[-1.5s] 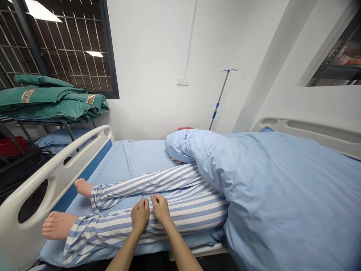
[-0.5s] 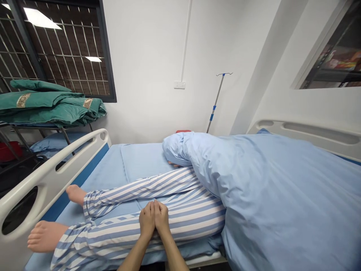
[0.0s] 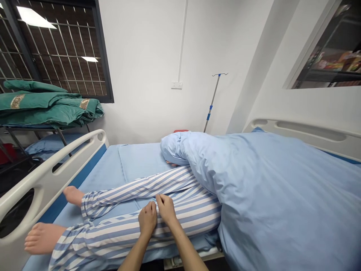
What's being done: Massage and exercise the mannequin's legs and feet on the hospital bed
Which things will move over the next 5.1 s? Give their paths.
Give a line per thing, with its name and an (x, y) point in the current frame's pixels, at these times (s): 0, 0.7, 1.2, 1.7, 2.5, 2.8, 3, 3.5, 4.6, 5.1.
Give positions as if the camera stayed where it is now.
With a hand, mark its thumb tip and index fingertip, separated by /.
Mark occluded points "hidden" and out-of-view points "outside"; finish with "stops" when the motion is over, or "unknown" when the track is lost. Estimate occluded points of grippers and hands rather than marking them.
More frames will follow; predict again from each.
left hand: (153, 205)/(154, 208) (161, 196)/(164, 204) (162, 204)/(163, 204) (165, 205)/(166, 208) (171, 199)/(174, 204) (171, 199)/(173, 203) (173, 200)/(175, 203) (179, 193)/(183, 201) (183, 196)/(185, 202) (187, 192)/(190, 200)
right hand: (158, 196)/(159, 208) (165, 198)/(163, 208) (163, 198)/(164, 208) (168, 199)/(169, 210) (173, 197)/(175, 206) (173, 193)/(177, 203) (177, 193)/(179, 203) (183, 192)/(183, 201) (186, 193)/(186, 203) (190, 191)/(190, 200)

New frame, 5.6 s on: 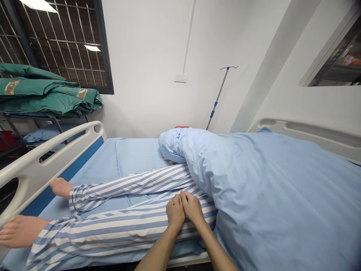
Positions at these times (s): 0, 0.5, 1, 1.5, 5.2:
mannequin leg in striped pajamas: (132, 184) (132, 184) (132, 184) (132, 184) (112, 184)
left hand: (180, 197)/(182, 201) (179, 198)/(182, 204) (123, 205)/(123, 213) (83, 215)/(84, 219) (47, 185)/(19, 173)
right hand: (181, 191)/(183, 201) (186, 193)/(186, 201) (185, 194)/(185, 202) (183, 195)/(185, 202) (4, 175)/(39, 168)

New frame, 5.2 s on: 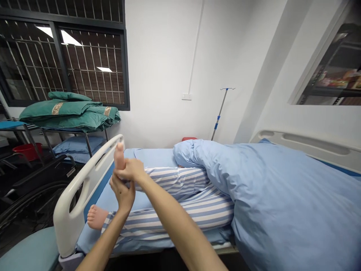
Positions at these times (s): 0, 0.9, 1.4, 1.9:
mannequin leg in striped pajamas: (161, 181) (167, 163) (153, 194) (159, 185)
left hand: (132, 178)/(116, 170) (151, 151)/(137, 137) (122, 209)/(118, 209) (129, 187)/(120, 177)
right hand: (115, 170)/(123, 167) (139, 132)/(142, 136) (105, 205)/(113, 197) (111, 183)/(119, 178)

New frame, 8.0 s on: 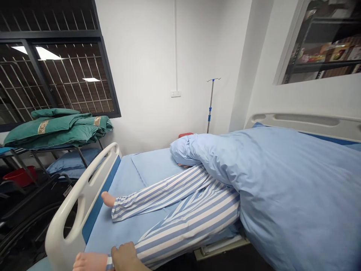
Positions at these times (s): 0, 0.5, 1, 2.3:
mannequin leg in striped pajamas: (169, 236) (175, 193) (185, 162) (175, 227)
right hand: outside/(113, 253) (116, 187)/(119, 177) (156, 126)/(153, 129) (115, 262)/(116, 240)

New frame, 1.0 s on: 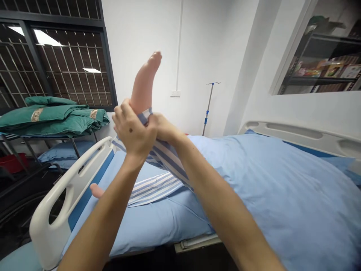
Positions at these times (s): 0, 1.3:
mannequin leg in striped pajamas: (166, 160) (158, 221)
left hand: (151, 116)/(135, 100) (94, 236)/(91, 241)
right hand: (144, 124)/(142, 127) (98, 249)/(101, 230)

